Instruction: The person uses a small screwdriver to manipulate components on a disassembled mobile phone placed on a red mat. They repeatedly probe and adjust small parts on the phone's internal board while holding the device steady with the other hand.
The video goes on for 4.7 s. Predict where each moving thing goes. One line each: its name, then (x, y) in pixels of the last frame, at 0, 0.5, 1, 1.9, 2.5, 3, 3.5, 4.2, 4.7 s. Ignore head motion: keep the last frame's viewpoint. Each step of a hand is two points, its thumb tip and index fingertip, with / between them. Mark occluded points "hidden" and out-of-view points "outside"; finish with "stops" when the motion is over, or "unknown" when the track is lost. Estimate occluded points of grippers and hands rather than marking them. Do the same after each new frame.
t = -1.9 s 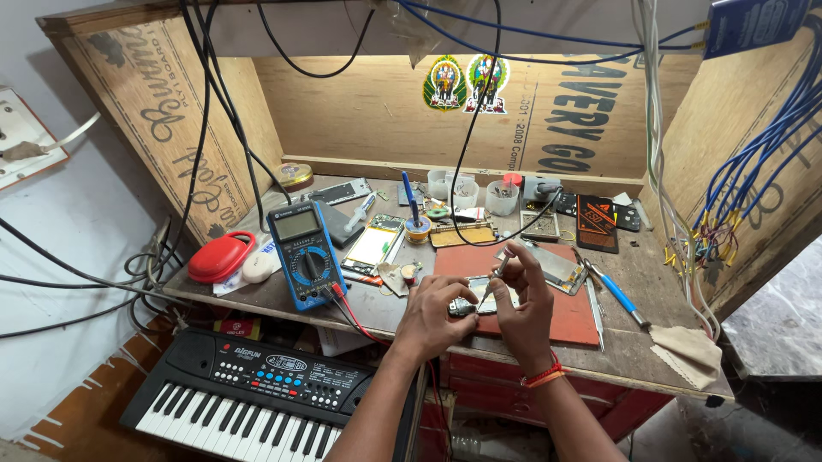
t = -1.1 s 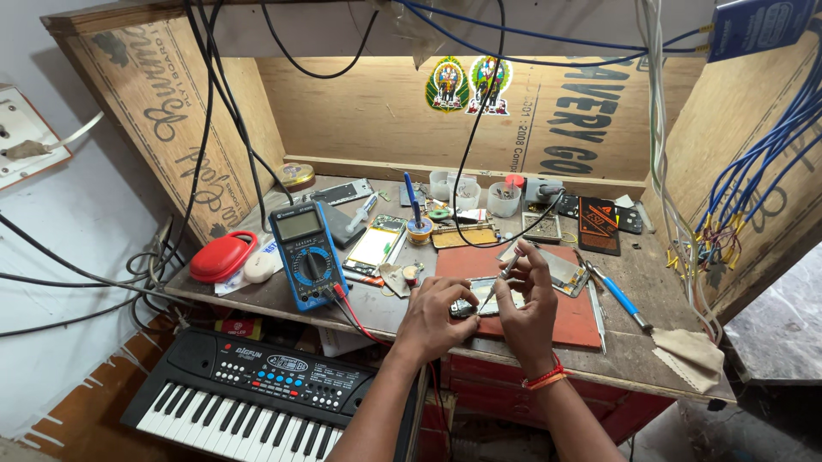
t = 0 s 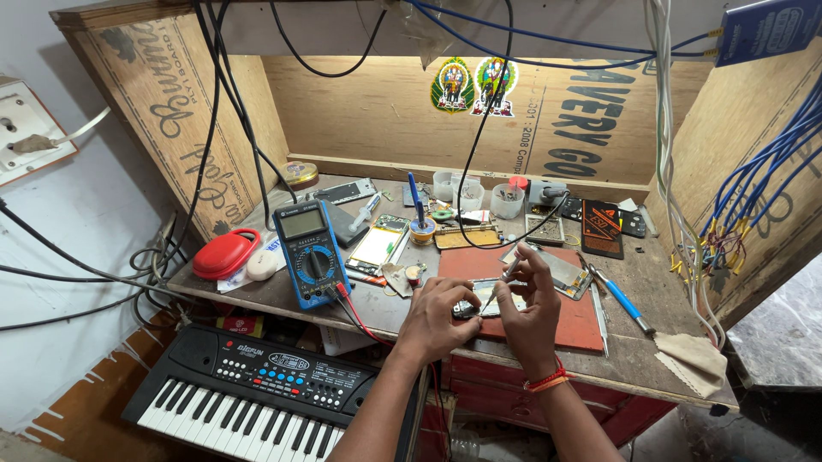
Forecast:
small silver screwdriver: (500, 285) (496, 285) (499, 284) (511, 280) (513, 280) (521, 275) (496, 275) (499, 274) (493, 275)
left hand: (477, 323)/(474, 309) (475, 323)/(473, 310) (475, 323)/(473, 310) (475, 322)/(476, 306) (475, 329)/(484, 308) (469, 325)/(478, 290) (465, 322)/(461, 281) stops
right hand: (499, 283)/(519, 247) (487, 288)/(511, 249) (496, 283)/(515, 246) (511, 277)/(534, 246) (512, 277)/(536, 247) (521, 275)/(556, 248) (496, 280)/(513, 250) (500, 277)/(519, 247) (489, 282)/(499, 253)

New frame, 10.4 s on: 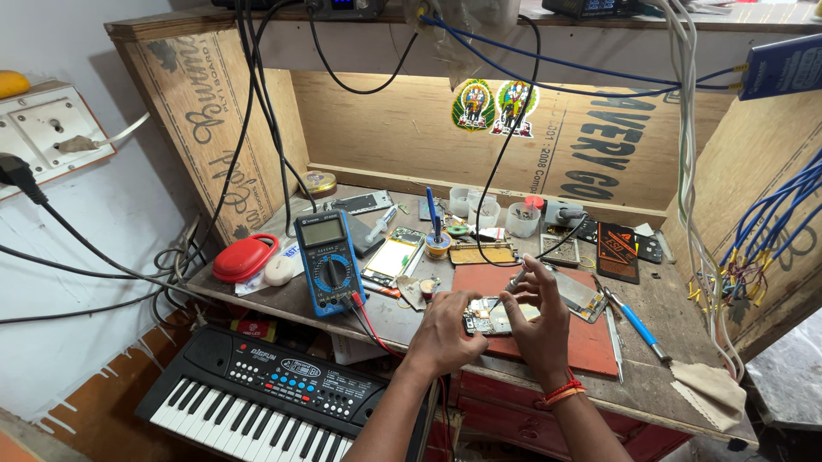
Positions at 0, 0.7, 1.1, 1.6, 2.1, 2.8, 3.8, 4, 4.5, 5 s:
left hand: (477, 338)/(475, 297) (475, 338)/(477, 299) (482, 354)/(496, 319) (484, 352)/(493, 313) (481, 353)/(496, 322) (471, 340)/(471, 287) stops
right hand: (503, 295)/(528, 259) (516, 292)/(538, 258) (524, 293)/(546, 258) (523, 290)/(550, 259) (521, 288)/(548, 259) (519, 287)/(553, 260) (503, 299)/(521, 266) stops

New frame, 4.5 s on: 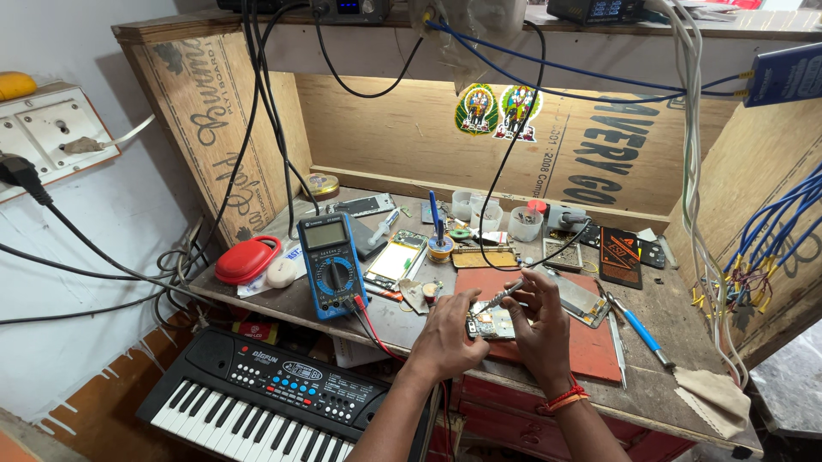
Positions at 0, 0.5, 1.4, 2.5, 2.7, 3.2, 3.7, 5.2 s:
small silver screwdriver: (500, 296) (500, 297) (480, 294) (486, 290) (486, 290) (483, 293) (485, 292) (488, 284)
right hand: (506, 301)/(524, 273) (508, 301)/(526, 272) (483, 296)/(486, 264) (477, 299)/(493, 261) (485, 295)/(495, 257) (484, 295)/(494, 260) (485, 295)/(495, 258) (481, 293)/(497, 254)

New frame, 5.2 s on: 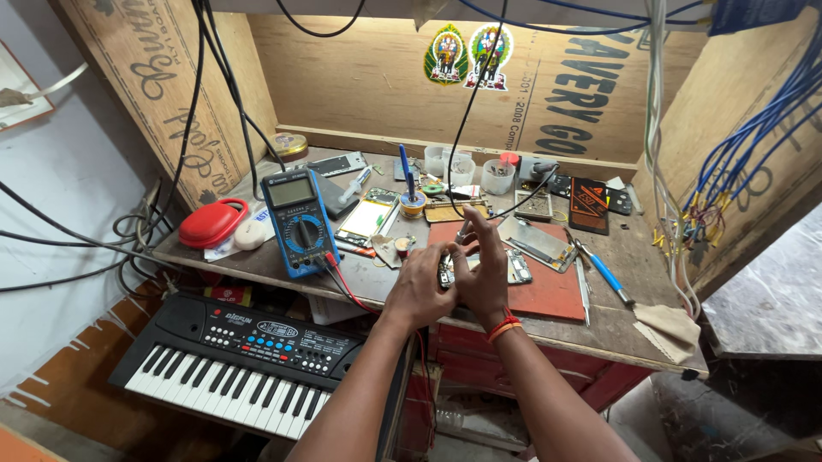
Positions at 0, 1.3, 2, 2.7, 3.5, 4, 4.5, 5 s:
left hand: (457, 286)/(450, 248) (444, 286)/(437, 252) (453, 287)/(445, 254) (448, 273)/(441, 257) (441, 274)/(437, 254) (440, 269)/(437, 266) stops

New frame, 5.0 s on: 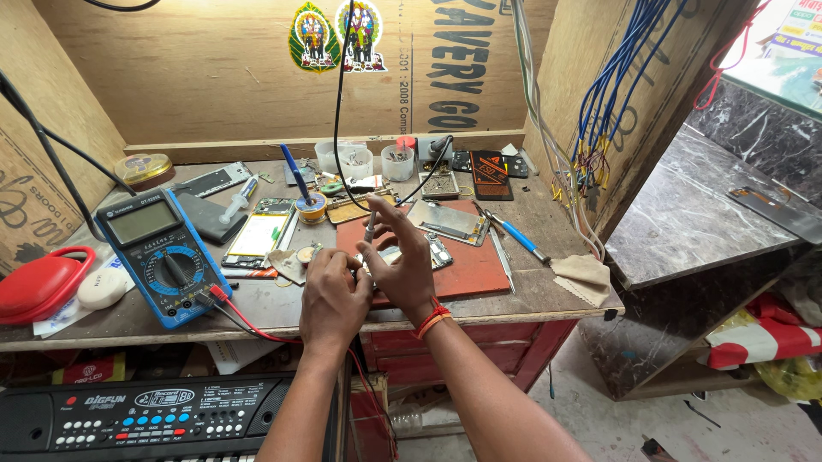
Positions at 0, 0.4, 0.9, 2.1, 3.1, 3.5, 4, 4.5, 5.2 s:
small silver screwdriver: (369, 232) (369, 231) (369, 232) (374, 229) (427, 225) stops
left hand: (361, 272)/(354, 273) (361, 273)/(354, 272) (362, 272)/(354, 272) (348, 274)/(352, 268) (404, 303)/(380, 251) (408, 314)/(395, 265) (405, 311)/(392, 268) (398, 310)/(389, 265) (400, 310)/(385, 263)
right hand: (361, 247)/(372, 196) (362, 247)/(371, 195) (366, 244)/(371, 193) (371, 240)/(380, 192) (421, 227)/(449, 191) stops

